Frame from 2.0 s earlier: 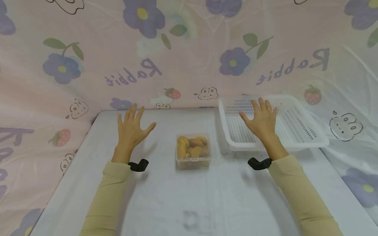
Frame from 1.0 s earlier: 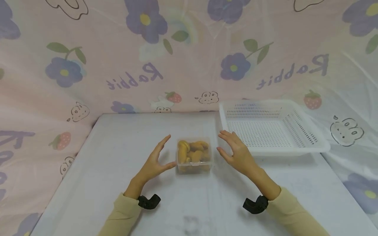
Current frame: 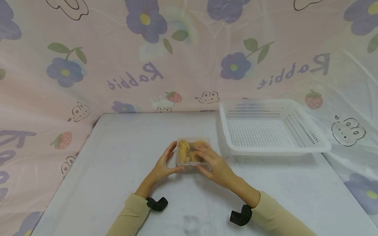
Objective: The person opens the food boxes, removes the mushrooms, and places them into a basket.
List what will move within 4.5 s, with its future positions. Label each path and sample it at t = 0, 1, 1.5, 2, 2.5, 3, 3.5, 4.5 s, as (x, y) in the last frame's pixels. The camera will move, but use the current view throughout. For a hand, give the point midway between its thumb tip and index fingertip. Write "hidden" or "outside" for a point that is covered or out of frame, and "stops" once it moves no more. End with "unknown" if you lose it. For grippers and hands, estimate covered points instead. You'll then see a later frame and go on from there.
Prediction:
clear plastic food box lid: (193, 151) (193, 151) (193, 151) (193, 151) (193, 149) (193, 146) (193, 142) (193, 140)
left hand: (181, 155) (183, 155) (184, 155) (183, 155) (184, 155) (180, 151) (178, 147) (180, 146)
right hand: (198, 161) (195, 162) (195, 163) (193, 162) (194, 161) (193, 155) (195, 149) (212, 144)

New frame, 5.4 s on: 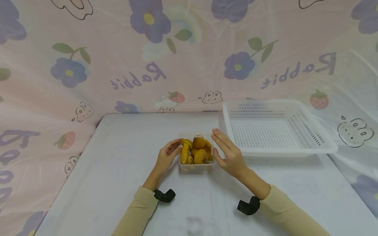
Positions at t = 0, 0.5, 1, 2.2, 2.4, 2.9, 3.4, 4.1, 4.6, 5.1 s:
clear plastic food box lid: (196, 136) (196, 132) (196, 128) (196, 124) stops
yellow-brown mushroom: (199, 143) (199, 143) (199, 143) (199, 143) (199, 143) (199, 143) (199, 143) (199, 141) (201, 138) (212, 129)
right hand: (215, 141) (215, 134) (212, 125) (207, 116) (207, 116) (208, 121) (203, 138) (201, 141) (203, 136) (217, 126)

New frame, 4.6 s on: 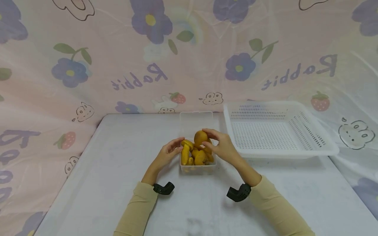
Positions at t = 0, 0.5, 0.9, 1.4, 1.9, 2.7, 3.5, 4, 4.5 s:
yellow-brown mushroom: (201, 139) (213, 130) (226, 125) (238, 123) (243, 128) (241, 137) (241, 141) stops
right hand: (204, 137) (217, 127) (231, 121) (243, 118) (250, 121) (246, 130) (246, 128) (239, 128) (224, 141)

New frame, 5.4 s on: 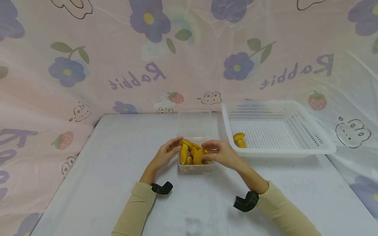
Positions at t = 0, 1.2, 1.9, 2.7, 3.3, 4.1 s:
yellow-brown mushroom: (198, 156) (199, 155) (201, 154) (206, 149) (217, 138) (236, 118)
right hand: (204, 152) (201, 155) (204, 153) (212, 150) (223, 139) (243, 119)

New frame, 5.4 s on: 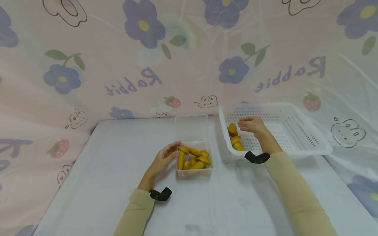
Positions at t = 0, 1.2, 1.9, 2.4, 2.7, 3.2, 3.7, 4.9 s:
right hand: (240, 121) (216, 137) (203, 146) (194, 149) (191, 150) (188, 150) (185, 151) (191, 147)

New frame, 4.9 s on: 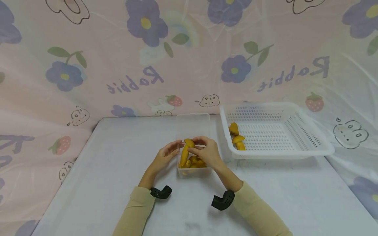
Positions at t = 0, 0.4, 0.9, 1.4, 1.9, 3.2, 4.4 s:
long-stemmed yellow mushroom: (186, 151) (192, 144) (202, 139) (219, 131) (232, 128) (251, 131) (249, 142)
right hand: (192, 146) (199, 139) (209, 134) (226, 126) (241, 123) (258, 126) (261, 131)

